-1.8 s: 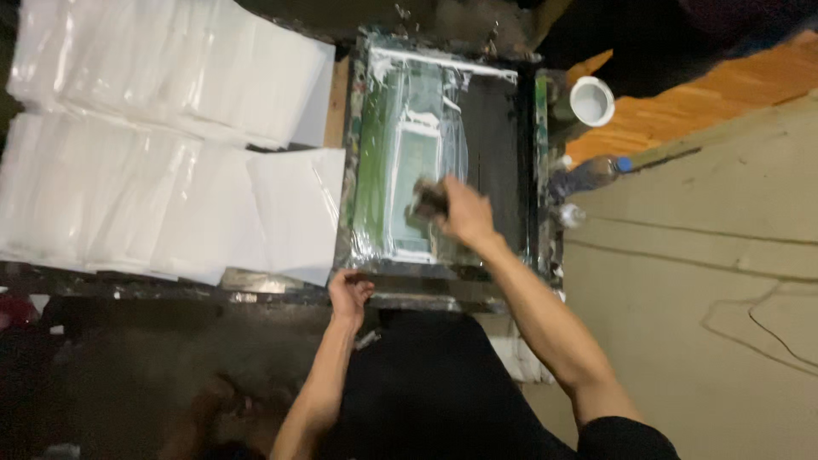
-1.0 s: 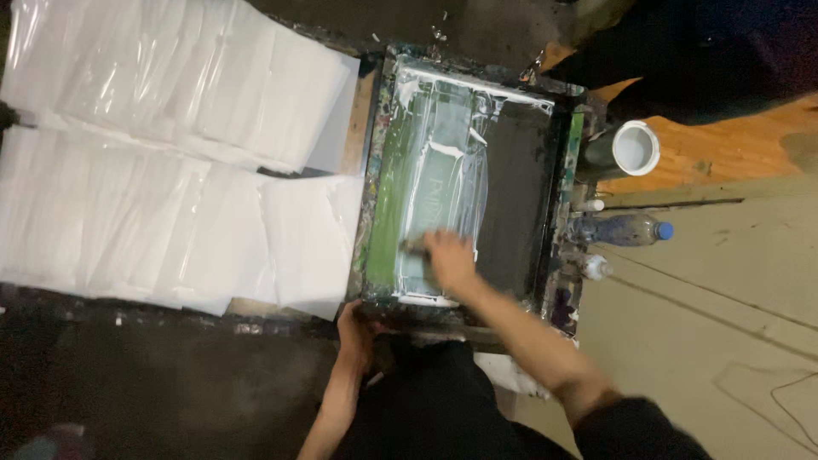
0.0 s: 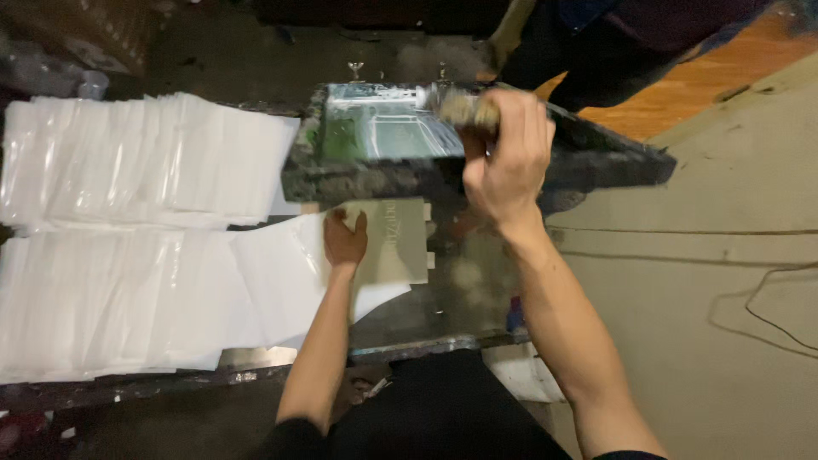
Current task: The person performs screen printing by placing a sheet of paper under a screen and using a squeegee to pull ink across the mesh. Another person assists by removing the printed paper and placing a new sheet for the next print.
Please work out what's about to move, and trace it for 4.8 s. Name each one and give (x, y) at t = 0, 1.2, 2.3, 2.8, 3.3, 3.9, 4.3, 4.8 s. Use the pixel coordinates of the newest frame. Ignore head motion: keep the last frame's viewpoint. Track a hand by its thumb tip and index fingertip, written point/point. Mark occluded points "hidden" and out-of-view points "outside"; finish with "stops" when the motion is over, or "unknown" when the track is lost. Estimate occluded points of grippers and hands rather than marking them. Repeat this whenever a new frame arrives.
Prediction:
ink-stained squeegee: (463, 107) (471, 16) (467, 50) (404, 282) (390, 164) (386, 190) (428, 259) (458, 80)
hinged screen printing frame: (467, 143) (474, 101) (461, 121) (421, 211) (419, 214) (421, 214) (416, 195) (464, 130)
translucent plastic sheet: (387, 243) (197, 270) stops
left hand: (360, 213)/(343, 211) (391, 278)/(386, 242) (416, 259)/(402, 227) (346, 327)/(350, 332) (314, 332)/(360, 335) (322, 334)/(347, 319) (351, 323)/(339, 322) (350, 245)/(342, 253)
right hand: (464, 120)/(482, 100) (488, 77)/(500, 7) (473, 89)/(496, 45) (417, 295)/(409, 268) (401, 186)/(395, 160) (402, 198)/(393, 187) (450, 275)/(443, 250) (472, 117)/(485, 70)

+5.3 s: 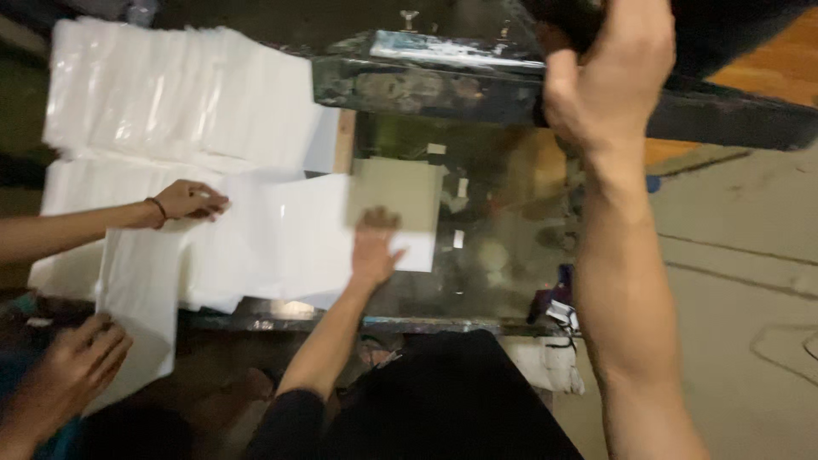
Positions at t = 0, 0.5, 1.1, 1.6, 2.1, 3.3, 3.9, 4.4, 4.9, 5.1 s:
ink-stained squeegee: (562, 15) outside (554, 6) (439, 241) (428, 128) (500, 165) outside outside outside outside
hinged screen printing frame: (550, 89) (534, 83) (538, 89) (455, 193) (454, 194) (491, 146) (547, 82) (562, 72) (554, 70) (553, 65)
translucent plastic sheet: (394, 215) (422, 204) (421, 205) hidden hidden (414, 222) stops
left hand: (397, 247)/(383, 216) (442, 245)/(438, 211) (445, 243)/(441, 209) (366, 291)/(372, 294) (333, 294)/(365, 293) (382, 233)/(377, 225) (387, 210)/(377, 212) (260, 237)/(263, 246) (388, 237)/(372, 211) (377, 227)/(364, 200)
right hand: (565, 46)/(599, 15) (551, 30)/outside (549, 37)/outside (454, 248)/(452, 221) (439, 149)/(434, 123) (507, 195)/(516, 161) (558, 30)/outside outside (572, 9)/outside outside

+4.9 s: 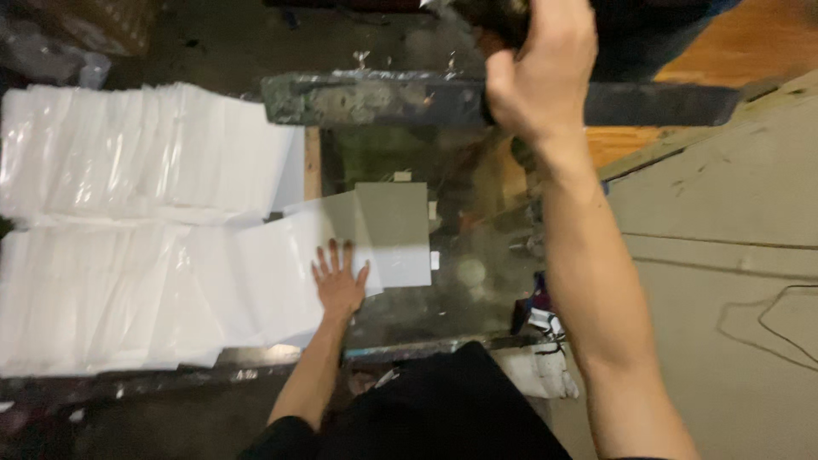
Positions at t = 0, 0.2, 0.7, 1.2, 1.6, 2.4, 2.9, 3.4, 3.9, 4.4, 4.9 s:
ink-stained squeegee: (488, 15) (486, 11) (432, 264) (453, 129) (453, 122) (400, 224) (396, 273) (397, 280) (482, 119) (490, 56) (493, 52)
hinged screen printing frame: (498, 100) (497, 96) (435, 204) (463, 175) (461, 174) (435, 211) (431, 206) (432, 210) (479, 159) (477, 118) (439, 133)
translucent plastic sheet: (394, 234) (394, 234) (393, 248) (393, 257) (390, 259) hidden hidden hidden (400, 244) (384, 224) (236, 288)
small stack of white plastic sheets: (307, 271) (296, 275) (287, 276) stops
left hand: (366, 265)/(348, 241) (355, 256)/(339, 231) (396, 327)/(375, 300) (420, 298)/(409, 270) (417, 296)/(406, 265) (361, 337)/(364, 346) (368, 335)/(368, 342) (361, 338)/(358, 344) (367, 210)/(353, 208) (368, 215)/(346, 216) (243, 246)/(236, 255)
right hand: (505, 48)/(526, 18) (493, 31)/(522, 15) (449, 270)/(454, 245) (465, 156)/(478, 122) (465, 155)/(479, 119) (416, 235)/(405, 218) (408, 272)/(402, 262) (419, 286)/(404, 272) (490, 137)/(502, 117) (500, 95)/(524, 50) (489, 72)/(506, 28)

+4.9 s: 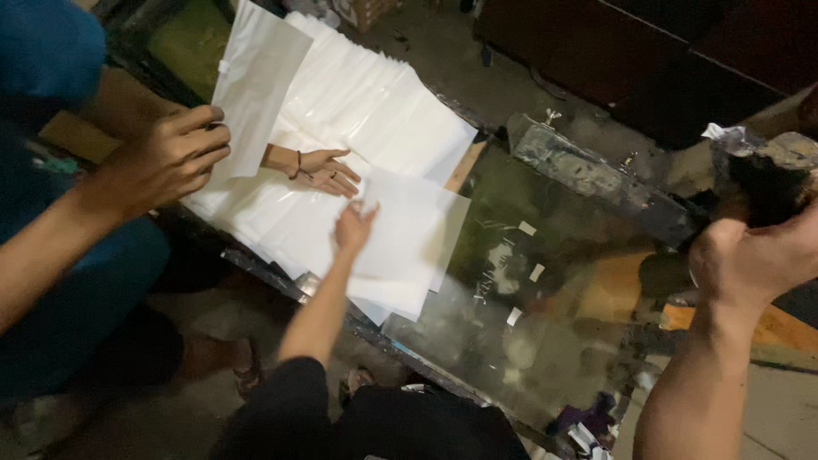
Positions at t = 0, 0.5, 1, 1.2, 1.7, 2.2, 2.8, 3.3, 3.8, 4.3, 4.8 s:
ink-stained squeegee: (760, 172) (753, 175) (766, 163) (759, 168) (750, 167) (533, 253) (540, 158) (550, 180) (494, 236) (519, 232) (559, 181)
hinged screen printing frame: (652, 211) (708, 224) (707, 220) (703, 221) (703, 230) (533, 284) (522, 283) (522, 278) (528, 269) stops
translucent plastic sheet: (399, 230) (417, 180) hidden hidden hidden hidden hidden hidden hidden hidden hidden
translucent plastic sheet: hidden (471, 258) (492, 269) (494, 269) (503, 269) hidden hidden hidden hidden hidden hidden
left hand: (377, 207)/(366, 211) (475, 299)/(482, 269) (499, 312)/(504, 285) (502, 311)/(504, 283) (504, 312)/(508, 279) (385, 308)/(408, 320) (381, 314)/(402, 324) (378, 314)/(403, 322) (382, 303)/(411, 326) (390, 304)/(408, 319) (390, 308)/(408, 322)
right hand: (742, 186)/(790, 160) (741, 201)/(794, 175) (741, 201)/(805, 173) (735, 196)/(802, 174) (722, 214)/(779, 185) (540, 264)/(528, 255) (550, 174)/(539, 156) (563, 193)/(549, 175) (506, 245)/(496, 228) (528, 250)/(520, 226) (571, 199)/(565, 178)

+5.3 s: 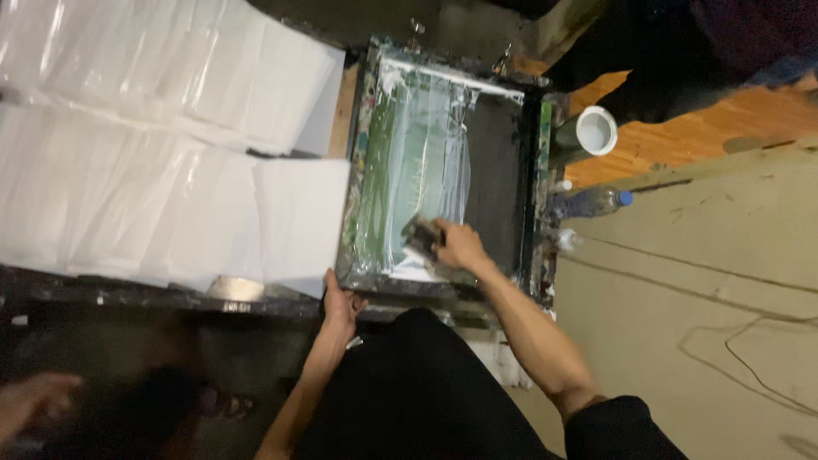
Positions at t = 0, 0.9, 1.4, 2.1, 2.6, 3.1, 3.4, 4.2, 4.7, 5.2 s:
ink-stained squeegee: (424, 236) (418, 129) (409, 235) (409, 210) (524, 122) (557, 28) (571, 23) (566, 11) (567, 21) (437, 216)
hinged screen printing frame: (445, 179) (446, 186) (444, 178) (442, 182) (530, 141) (558, 100) (557, 103) (571, 102) (571, 108) (454, 186)
translucent plastic sheet: hidden hidden hidden hidden (419, 225) (376, 197) (218, 202) (332, 173) (332, 173) hidden
left hand: (329, 270)/(348, 289) (325, 266)/(346, 282) (327, 268)/(350, 288) (325, 272)/(346, 283) (358, 200)/(377, 203) (335, 195)/(329, 206) (264, 218)/(229, 205) (438, 233)/(429, 206) (441, 235)/(437, 206) (355, 289)/(359, 293)
right hand: (436, 249)/(433, 224) (435, 142)/(427, 119) (421, 258)/(418, 231) (426, 220)/(422, 197) (529, 152)/(547, 111) (555, 87)/(590, 6) (575, 72)/outside (566, 67)/outside (570, 72)/(600, 13) (441, 234)/(449, 204)

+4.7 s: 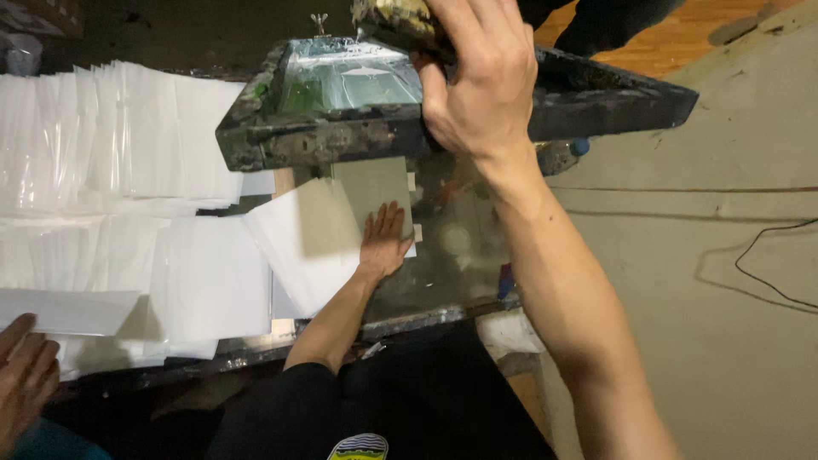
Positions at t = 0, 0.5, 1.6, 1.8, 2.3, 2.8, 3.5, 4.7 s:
ink-stained squeegee: (399, 19) (394, 226) (414, 234) (441, 89) outside outside outside (364, 122)
hinged screen printing frame: (441, 105) (408, 187) (419, 168) (460, 131) (446, 56) (425, 48) (448, 52) (410, 192)
translucent plastic sheet: (377, 211) hidden hidden (383, 223) (298, 219) (146, 250) hidden hidden
translucent plastic sheet: hidden hidden hidden hidden hidden (316, 249) (374, 207) hidden
left hand: (413, 237)/(400, 211) (342, 317)/(347, 320) (337, 304)/(323, 311) (342, 195)/(330, 188) (265, 230)/(258, 244) (362, 265)/(340, 238) (407, 228)/(396, 202) (323, 323)/(330, 316)
right hand: (429, 67)/(425, 1) (404, 242)/(402, 210) (441, 249)/(429, 216) (461, 131)/(470, 84) (483, 19)/outside outside (474, 1)/outside (380, 139)/(368, 112)

